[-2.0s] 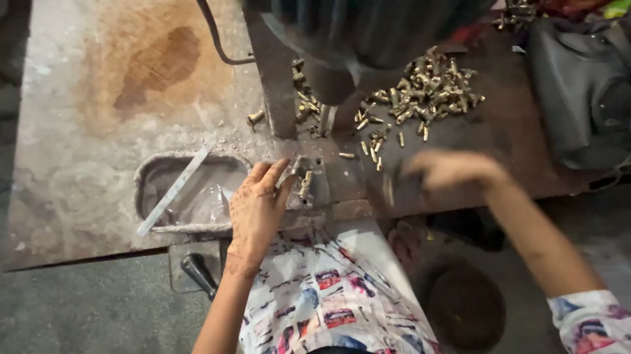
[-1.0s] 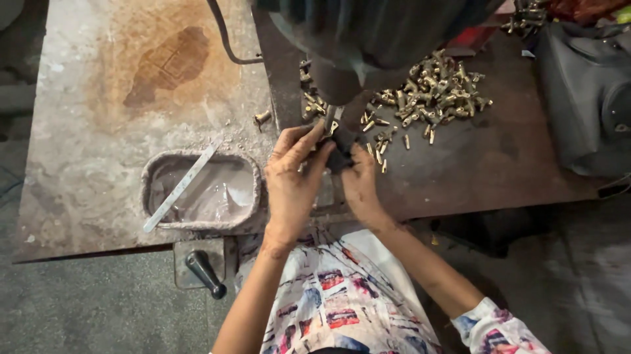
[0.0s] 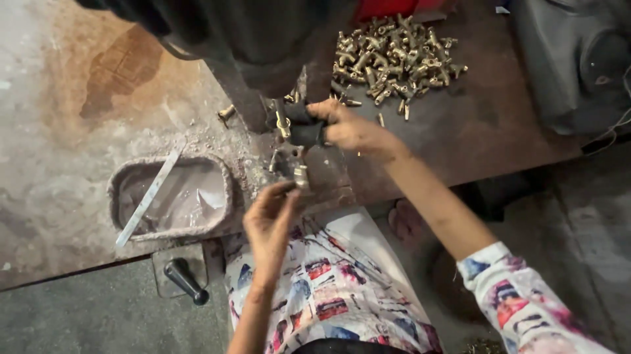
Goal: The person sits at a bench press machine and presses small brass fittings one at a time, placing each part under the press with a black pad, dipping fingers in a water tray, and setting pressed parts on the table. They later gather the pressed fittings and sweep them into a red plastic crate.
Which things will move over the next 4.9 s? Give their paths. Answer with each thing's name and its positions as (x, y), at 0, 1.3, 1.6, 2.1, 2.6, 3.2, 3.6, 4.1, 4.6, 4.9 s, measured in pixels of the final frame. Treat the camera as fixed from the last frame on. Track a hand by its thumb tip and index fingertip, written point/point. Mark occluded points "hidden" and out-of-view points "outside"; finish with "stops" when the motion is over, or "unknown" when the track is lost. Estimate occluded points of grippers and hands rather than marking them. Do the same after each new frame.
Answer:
black pad: (304, 126) (324, 134) (314, 140) (320, 138) (315, 138) (313, 140) (323, 146) (410, 115) (298, 179) (315, 163)
brass valve fitting: (283, 125) (303, 124) (291, 130) (302, 125) (295, 124) (295, 129) (303, 130) hidden hidden hidden
brass valve fitting: (301, 177) (288, 182) (288, 182) (288, 182) (288, 182) (288, 182) (288, 182) (288, 182) (289, 164) (290, 153)
paste-smeared brass fitting: (274, 160) (274, 160) (274, 160) (274, 160) (275, 161) (262, 184) (263, 181) (265, 178) (272, 171) (272, 171)
small brass pin: hidden (206, 197) (221, 202) (271, 200) hidden hidden hidden hidden hidden hidden
left hand: (296, 196)/(294, 182) (218, 211)/(220, 200) (218, 207)/(216, 197) (270, 214)/(265, 207) (268, 178)/(261, 168) (267, 194)/(256, 175) (277, 163)/(275, 145) (272, 177)/(266, 159) (264, 193)/(261, 178) (286, 165)/(278, 147)
right hand: (326, 134)/(310, 107) (321, 151)/(312, 130) (323, 162)/(316, 134) (333, 153)/(333, 136) (316, 148)/(300, 134) (317, 151)/(299, 133) (324, 156)/(312, 134) (426, 132)/(406, 119) (315, 187)/(303, 178) (329, 180)/(312, 156)

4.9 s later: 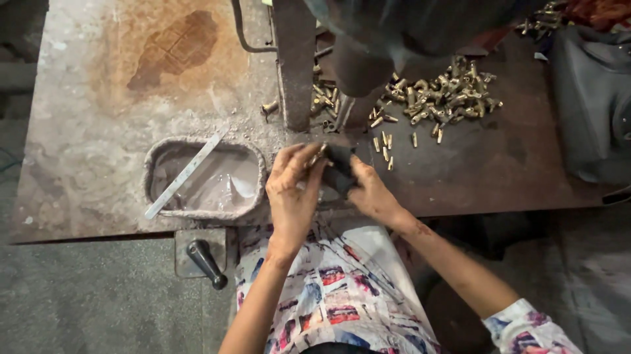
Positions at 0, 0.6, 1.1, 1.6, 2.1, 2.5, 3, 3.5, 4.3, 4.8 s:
black pad: (339, 167) (346, 152) (339, 141) (331, 144) (345, 118) (340, 122) (344, 143) (352, 149) (352, 145) (346, 145)
brass valve fitting: (320, 152) (334, 137) (319, 132) (313, 133) (321, 116) (319, 119) (330, 124) (341, 134) (338, 127) (332, 130)
small brass pin: hidden hidden hidden hidden hidden hidden (236, 190) (252, 192) (313, 187) hidden
left hand: (322, 163)/(317, 144) (335, 151)/(316, 126) (356, 152)/(351, 128) (369, 178)/(371, 166) (315, 200)/(331, 174) (377, 175)/(381, 159) (233, 203)/(241, 186) (246, 195)/(244, 186) (308, 196)/(300, 190) (302, 177)/(303, 159)
right hand: (350, 186)/(337, 159) (343, 164)/(337, 139) (355, 154)/(348, 129) (346, 158)/(343, 129) (370, 135)/(349, 109) (362, 138)/(344, 109) (347, 157)/(349, 140) (355, 162)/(346, 128) (357, 163)/(344, 136) (354, 160)/(343, 130)

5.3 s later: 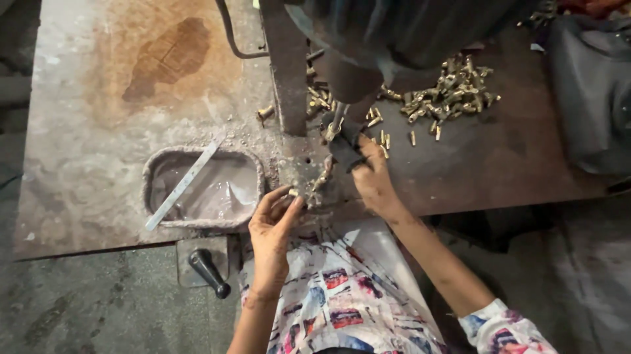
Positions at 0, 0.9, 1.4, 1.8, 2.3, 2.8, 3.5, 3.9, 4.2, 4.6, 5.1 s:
black pad: (344, 148) (410, 186) (329, 174) (350, 148) (328, 149) (335, 142) (341, 127) (345, 130) (351, 142) stops
brass valve fitting: (332, 131) (399, 197) hidden hidden hidden hidden hidden hidden hidden hidden hidden
brass valve fitting: (320, 180) (320, 180) (316, 180) (343, 128) (314, 135) (320, 135) (324, 124) (328, 125) (332, 127) (330, 133) (336, 131)
brass valve fitting: hidden hidden hidden hidden hidden (378, 202) (317, 180) stops
paste-smeared brass fitting: (295, 193) (306, 168) (303, 165) stops
small brass pin: hidden hidden hidden hidden hidden hidden (368, 163) (317, 173) (284, 180) (232, 191) (291, 199)
left hand: (299, 203)/(293, 188) (304, 181)/(299, 163) (310, 187)/(306, 173) (339, 146)/(333, 123) (386, 160)/(392, 145) (383, 207)/(386, 201) (306, 195)/(308, 162) (373, 188)/(373, 179) (293, 218)/(296, 206) (242, 211)/(247, 201) (288, 211)/(286, 202)
right hand: (348, 158)/(330, 139) (443, 191)/(414, 182) (345, 178)/(333, 167) (353, 164)/(350, 139) (344, 165)/(345, 138) (350, 157)/(340, 127) (365, 139)/(347, 113) (360, 153)/(344, 129) (359, 165)/(353, 139) (350, 165)/(338, 137) (359, 159)/(353, 134)

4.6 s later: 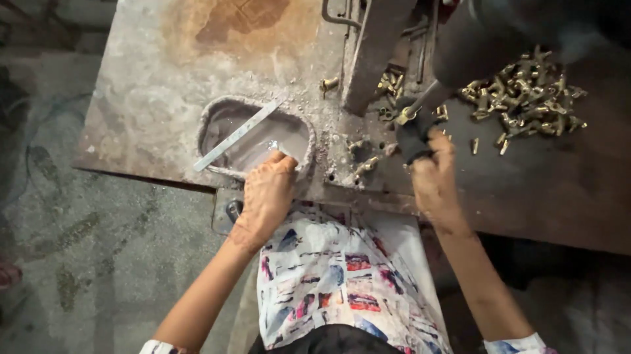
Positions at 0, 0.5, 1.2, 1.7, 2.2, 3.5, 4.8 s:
black pad: (415, 135) (416, 136) (418, 133) (410, 136) (409, 137) (387, 163) (394, 122)
brass valve fitting: (367, 166) (367, 166) (367, 166) (367, 166) (367, 166) (375, 153) (372, 118)
paste-smeared brass fitting: (356, 145) (356, 145) (359, 143) (343, 155) (362, 127) (351, 142) (351, 142)
small brass pin: (284, 151) (347, 174) hidden hidden hidden hidden hidden
left hand: (286, 174)/(292, 165) (337, 186)/(337, 176) (353, 158)/(351, 145) (351, 167)/(347, 145) (381, 146)/(372, 107) (382, 168)/(382, 146) (418, 197)/(424, 188)
right hand: (410, 156)/(406, 123) (419, 153)/(420, 125) (415, 153)/(413, 122) (407, 146)/(399, 122) (414, 150)/(403, 125) (394, 176)/(382, 151) (405, 141)/(397, 114)

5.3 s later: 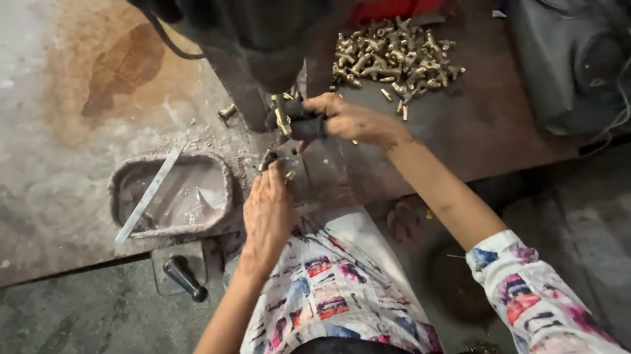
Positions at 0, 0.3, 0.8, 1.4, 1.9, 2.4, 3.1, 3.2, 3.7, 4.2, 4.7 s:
black pad: (303, 120) (298, 121) (309, 139) (314, 143) (309, 140) (304, 139) (304, 143) (304, 143) (313, 149) (382, 154) (284, 180)
brass valve fitting: (283, 122) (276, 120) (289, 123) (293, 131) (289, 128) (283, 126) (286, 127) (287, 128) (294, 128) (362, 159) hidden
brass valve fitting: (289, 177) (280, 184) (280, 184) (280, 184) (280, 184) (280, 184) (280, 184) (280, 184) (280, 184) (280, 184) (283, 164)
paste-smeared brass fitting: (266, 160) (266, 160) (266, 160) (266, 160) (266, 160) (260, 163) (262, 186) (262, 189) (262, 181) (262, 172) (260, 167)
small brass pin: hidden hidden (205, 216) (214, 204) (269, 198) hidden hidden hidden hidden hidden hidden
left hand: (279, 192)/(274, 162) (357, 145)/(351, 141) (215, 218)/(212, 210) (206, 213)/(205, 204) (264, 212)/(260, 201) (252, 181)/(245, 172) (260, 196)/(249, 182) (263, 198)/(250, 181) (264, 162)/(254, 144) (264, 187)/(258, 171) (260, 197)/(255, 182)
right hand: (326, 129)/(305, 107) (323, 133)/(313, 121) (318, 154)/(314, 132) (310, 157)/(299, 137) (316, 156)/(306, 138) (310, 153)/(296, 134) (307, 150)/(289, 137) (309, 150)/(290, 136) (311, 158)/(298, 139) (404, 153)/(385, 142) (301, 193)/(285, 184)

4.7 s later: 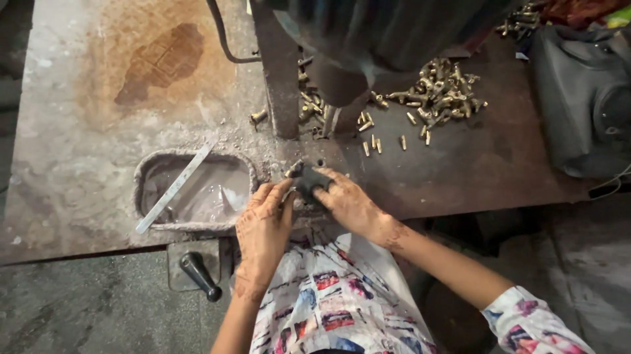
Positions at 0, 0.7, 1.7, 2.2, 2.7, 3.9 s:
black pad: (312, 183) (344, 149) (332, 133) (335, 134) (337, 136) (338, 148)
brass valve fitting: (318, 167) (324, 143) (314, 131) (318, 131) (318, 127) (324, 133)
brass valve fitting: hidden hidden (347, 225) (324, 200) (305, 180) (305, 180)
small brass pin: hidden hidden hidden (347, 171) hidden (288, 200)
left hand: (292, 196)/(289, 180) (309, 166)/(306, 150) (337, 220)/(347, 215) (302, 205)/(310, 174) (361, 200)/(368, 184) (286, 212)/(282, 202)
right hand: (326, 198)/(313, 187) (357, 159)/(349, 140) (355, 145)/(337, 118) (357, 150)/(339, 121) (350, 163)/(337, 133) (347, 171)/(346, 139)

